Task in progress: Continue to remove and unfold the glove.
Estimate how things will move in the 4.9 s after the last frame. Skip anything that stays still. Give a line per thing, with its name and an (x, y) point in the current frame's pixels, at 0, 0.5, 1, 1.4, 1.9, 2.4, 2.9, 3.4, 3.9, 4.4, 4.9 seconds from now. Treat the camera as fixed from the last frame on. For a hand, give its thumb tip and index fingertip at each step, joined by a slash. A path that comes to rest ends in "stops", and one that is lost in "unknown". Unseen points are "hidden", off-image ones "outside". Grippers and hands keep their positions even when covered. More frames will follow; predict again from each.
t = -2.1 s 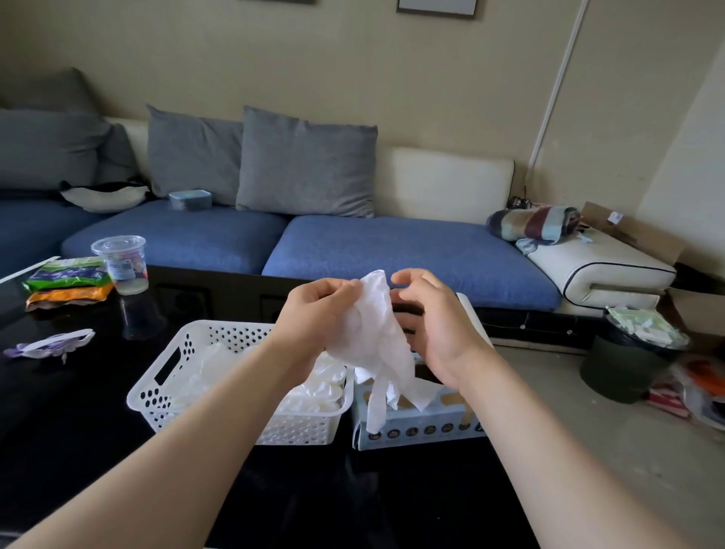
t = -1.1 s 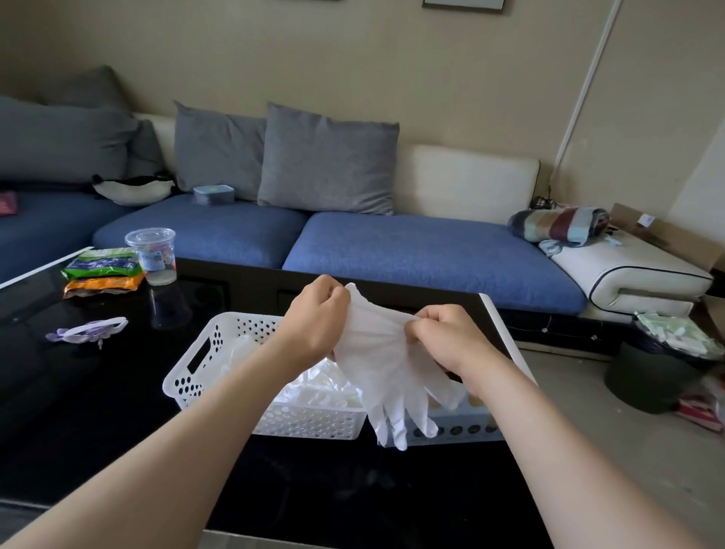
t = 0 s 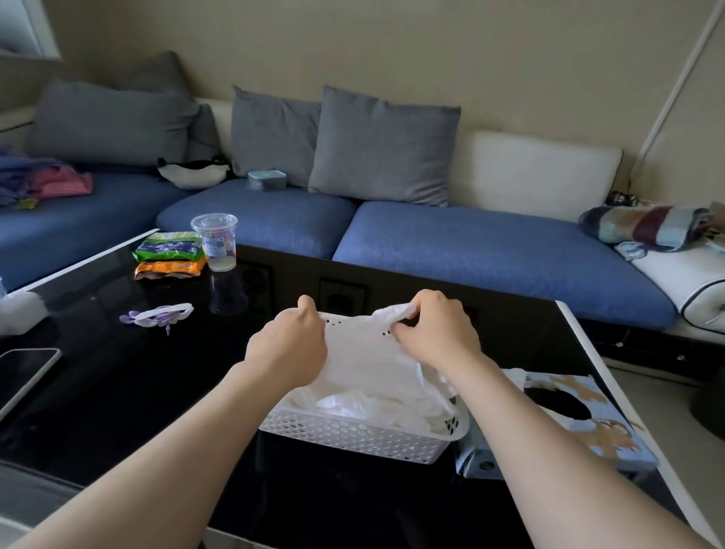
white disposable glove: (368, 353) (373, 367) (390, 383) (378, 380) (370, 386) (379, 379) (486, 405) stops
white disposable glove: hidden hidden hidden hidden (527, 405) (527, 405) (527, 405) (524, 398) (551, 370) (559, 403) (534, 380)
left hand: (311, 318)/(304, 327) (323, 336)/(339, 322) (368, 392)/(365, 344) (366, 405)/(366, 341) (360, 409)/(372, 344) (367, 396)/(361, 339) (419, 351)/(435, 350) (514, 456)/(503, 402) (538, 447)/(507, 407) (546, 366)/(542, 371) (484, 298)/(479, 308)
right hand: (399, 319)/(412, 319) (403, 359)/(406, 344) (414, 367)/(370, 340) (383, 418)/(368, 369) (377, 381)/(367, 337) (382, 388)/(379, 363) (506, 361)/(497, 337) (525, 405)/(536, 409) (593, 331)/(593, 358) (549, 327)/(575, 374) (532, 353)/(526, 373)

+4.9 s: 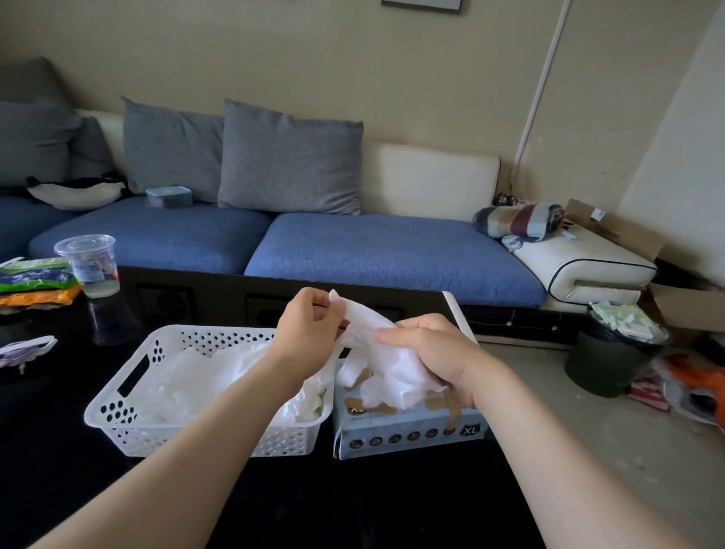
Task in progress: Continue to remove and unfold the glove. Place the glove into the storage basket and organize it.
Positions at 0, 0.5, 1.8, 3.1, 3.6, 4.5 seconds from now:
white disposable glove: (387, 360) (383, 345) (359, 354) (211, 361) (198, 377) (249, 381)
left hand: (339, 293)/(338, 302) (406, 373)/(396, 327) (313, 263)/(316, 285) (184, 325)/(167, 334) (219, 344)/(216, 327) (294, 354)/(302, 343)
right hand: (373, 335)/(380, 354) (403, 325)/(410, 332) (370, 324)/(378, 346) (274, 341)/(280, 333) (247, 363)/(254, 331) (366, 340)/(352, 324)

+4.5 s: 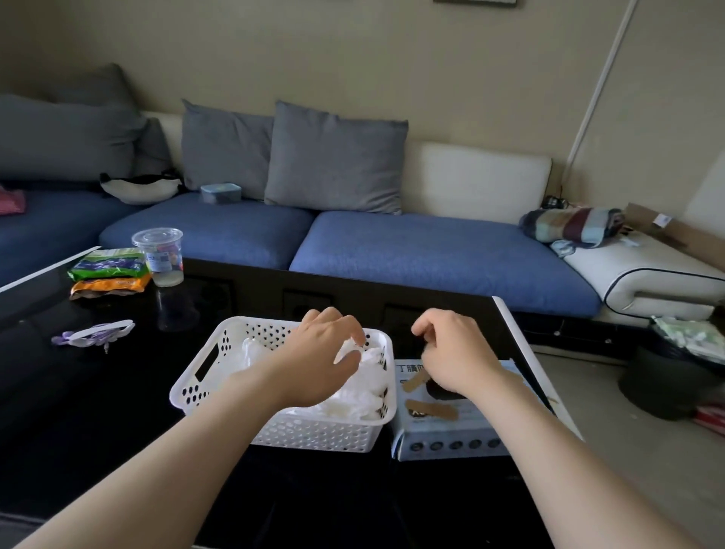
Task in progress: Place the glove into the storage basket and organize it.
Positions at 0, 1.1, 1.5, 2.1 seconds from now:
light blue glove box: (453, 413) (507, 361) (497, 366) (467, 400)
left hand: (359, 352)/(366, 341) (452, 382)/(438, 337) (440, 376)/(438, 335) (406, 454)/(390, 329)
right hand: (428, 343)/(412, 325) (523, 349)/(533, 289) (515, 349)/(536, 301) (492, 376)/(506, 360)

